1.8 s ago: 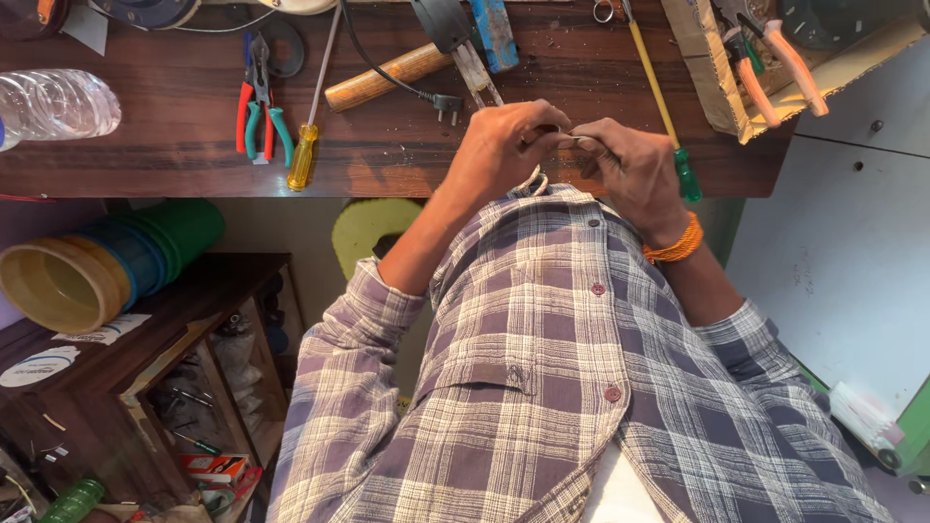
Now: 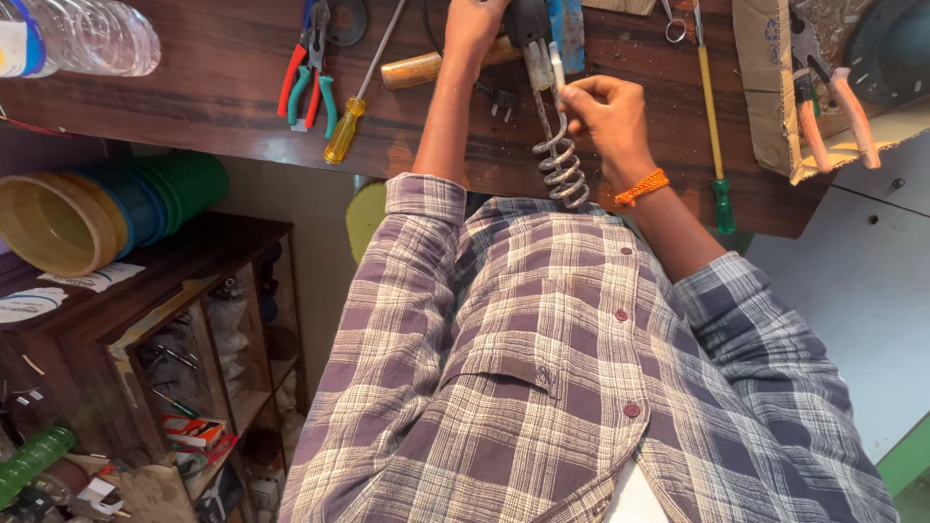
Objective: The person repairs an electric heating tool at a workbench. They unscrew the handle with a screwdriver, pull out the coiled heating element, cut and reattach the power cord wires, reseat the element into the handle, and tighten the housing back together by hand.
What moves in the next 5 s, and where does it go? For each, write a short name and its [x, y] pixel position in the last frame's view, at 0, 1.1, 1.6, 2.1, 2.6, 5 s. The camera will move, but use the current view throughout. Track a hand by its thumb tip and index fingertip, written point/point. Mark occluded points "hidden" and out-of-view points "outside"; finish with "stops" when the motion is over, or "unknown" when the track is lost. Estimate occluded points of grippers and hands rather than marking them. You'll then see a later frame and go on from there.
right hand: [570, 92]/[566, 97] [557, 86]/[553, 92] [556, 87]/[551, 91] [557, 88]/[553, 91] [570, 84]/[567, 92] [702, 186]/[688, 195]

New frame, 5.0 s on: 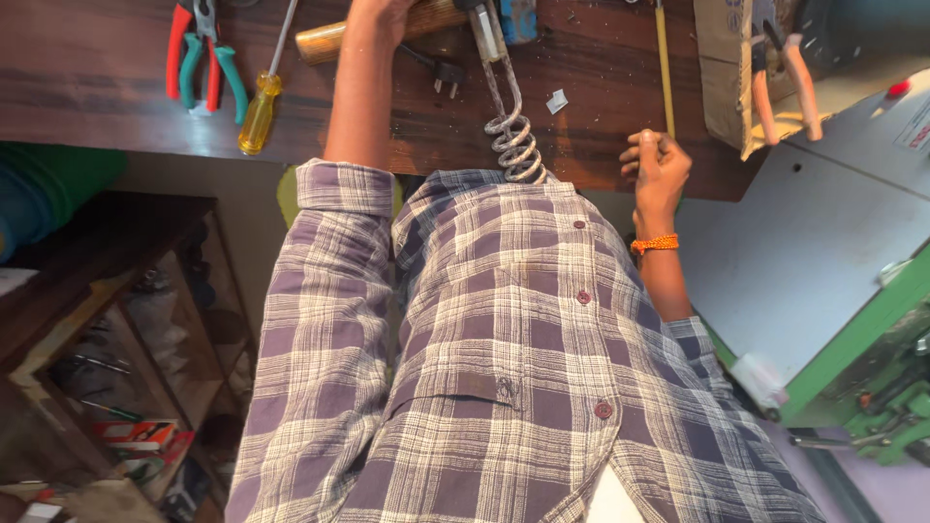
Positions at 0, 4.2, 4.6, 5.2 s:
right hand: [647, 131]/[633, 140] outside [684, 133]/[688, 135] [696, 166]/[704, 157]

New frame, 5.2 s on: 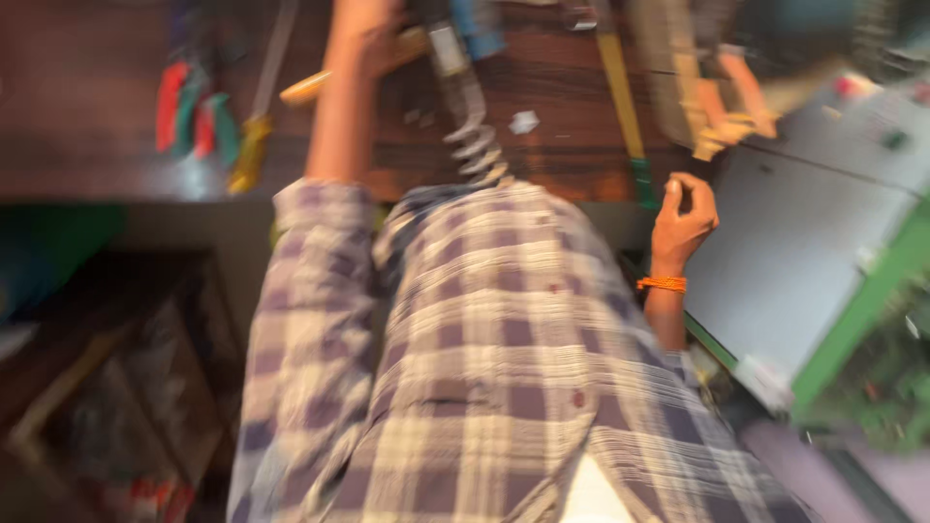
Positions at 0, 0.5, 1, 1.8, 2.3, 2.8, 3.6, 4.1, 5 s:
immersion heater with black handle and metal coil: hidden [425, 66] [442, 61] [461, 47] [468, 52] [470, 50] [473, 48] stops
short green-handled screwdriver: hidden [681, 67] [711, 59] outside outside outside outside outside outside
small white plastic piece: hidden [419, 49] [436, 46] [456, 33] [463, 34] [465, 33] [469, 31] stops
orange-handled pliers: [727, 87] [711, 98] [708, 71] stops
right hand: [677, 181]/[683, 172] [729, 77]/[717, 63] [714, 71]/[734, 56] outside outside outside outside outside outside

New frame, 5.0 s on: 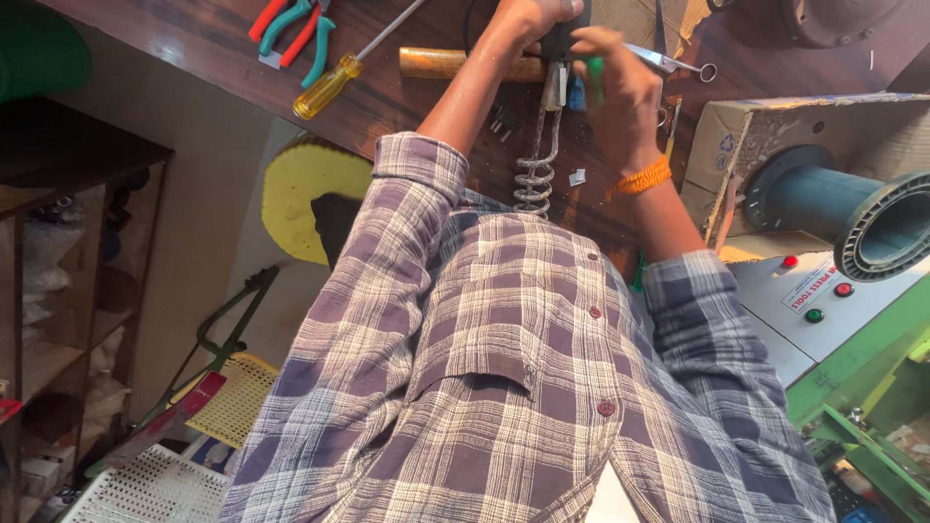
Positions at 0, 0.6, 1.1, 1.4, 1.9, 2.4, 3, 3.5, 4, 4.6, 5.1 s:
short green-handled screwdriver: [591, 64] [600, 55] [583, 54] [587, 56] [605, 56] [684, 55] [662, 29] [643, 7] [634, 4] outside outside
left hand: outside/[583, 9] outside outside/[589, 7] outside/[589, 6] outside/[592, 2] outside [597, 17]/outside [595, 20]/outside [598, 17]/outside [602, 18]/outside [609, 13]/outside
right hand: [579, 61]/[590, 29] [582, 51]/[605, 18] [579, 58]/[585, 20] [586, 63]/[593, 22] [587, 55]/[605, 30] [683, 25]/[693, 6] outside outside outside outside outside

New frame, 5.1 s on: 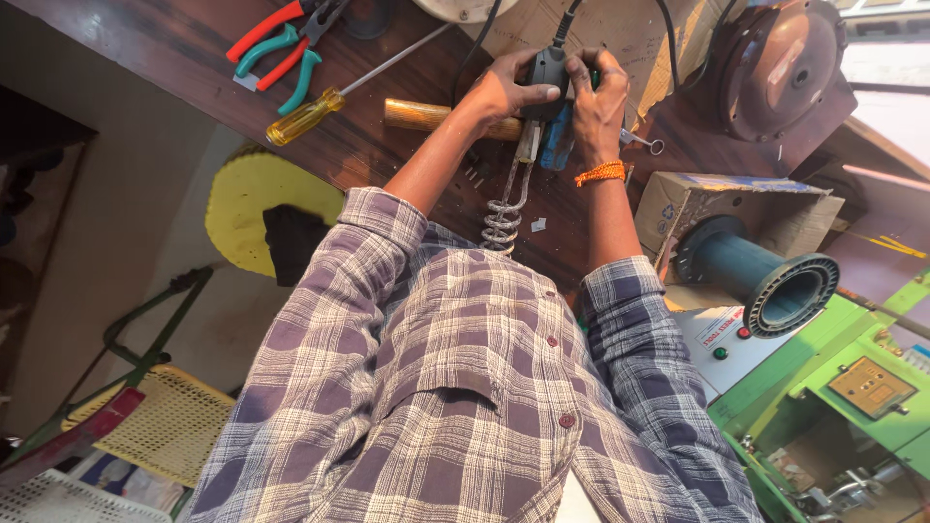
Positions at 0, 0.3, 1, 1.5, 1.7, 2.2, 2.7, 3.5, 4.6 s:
short green-handled screwdriver: [593, 78] [595, 79] [596, 89] [596, 93] [633, 84] [612, 78] [592, 72] [598, 116] [595, 83]
left hand: [569, 90]/[568, 45] [573, 89]/[572, 43] [568, 91]/[565, 47] [566, 91]/[562, 47] [565, 88]/[562, 45] [546, 83]/[544, 49] [548, 85]/[544, 50] [547, 81]/[543, 49] [557, 66]/[550, 19]
right hand: [568, 53]/[573, 62] [565, 53]/[574, 58] [571, 69]/[574, 63] [575, 71]/[573, 61] [613, 53]/[609, 48] [581, 63]/[584, 47] [565, 62]/[571, 64] [605, 52]/[608, 50] [583, 72]/[599, 65]

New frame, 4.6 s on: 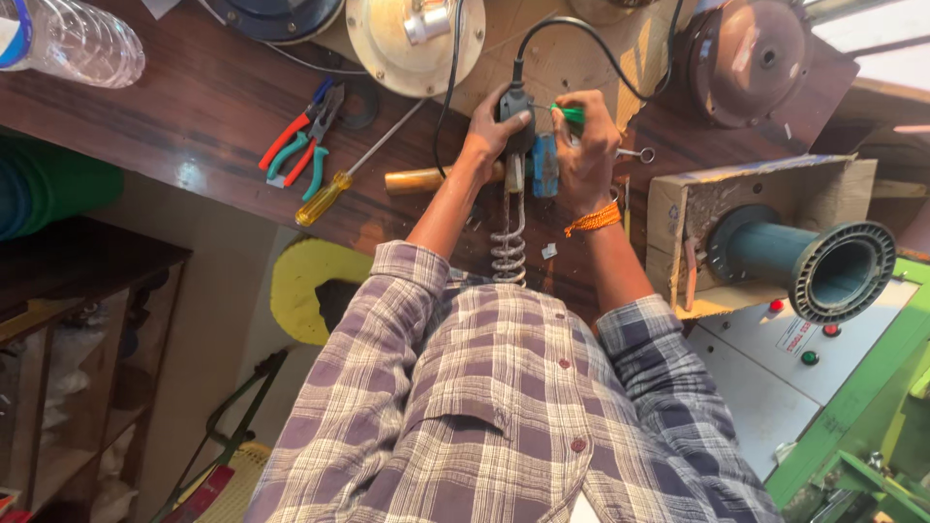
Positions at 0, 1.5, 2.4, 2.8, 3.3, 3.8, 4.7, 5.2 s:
short green-handled screwdriver: [567, 113] [549, 93] [560, 98] [558, 90] [568, 97] [555, 90] [546, 101] [613, 82]
left hand: [536, 109]/[523, 73] [537, 106]/[520, 63] [534, 115]/[507, 65] [536, 114]/[507, 64] [539, 112]/[503, 55] [536, 114]/[508, 66] [537, 116]/[511, 67] [537, 118]/[501, 65]
right hand: [554, 108]/[565, 98] [532, 97]/[539, 67] [543, 98]/[551, 66] [548, 96]/[551, 59] [553, 96]/[567, 59] [546, 97]/[550, 69] [537, 109]/[533, 78] [586, 88]/[591, 67]

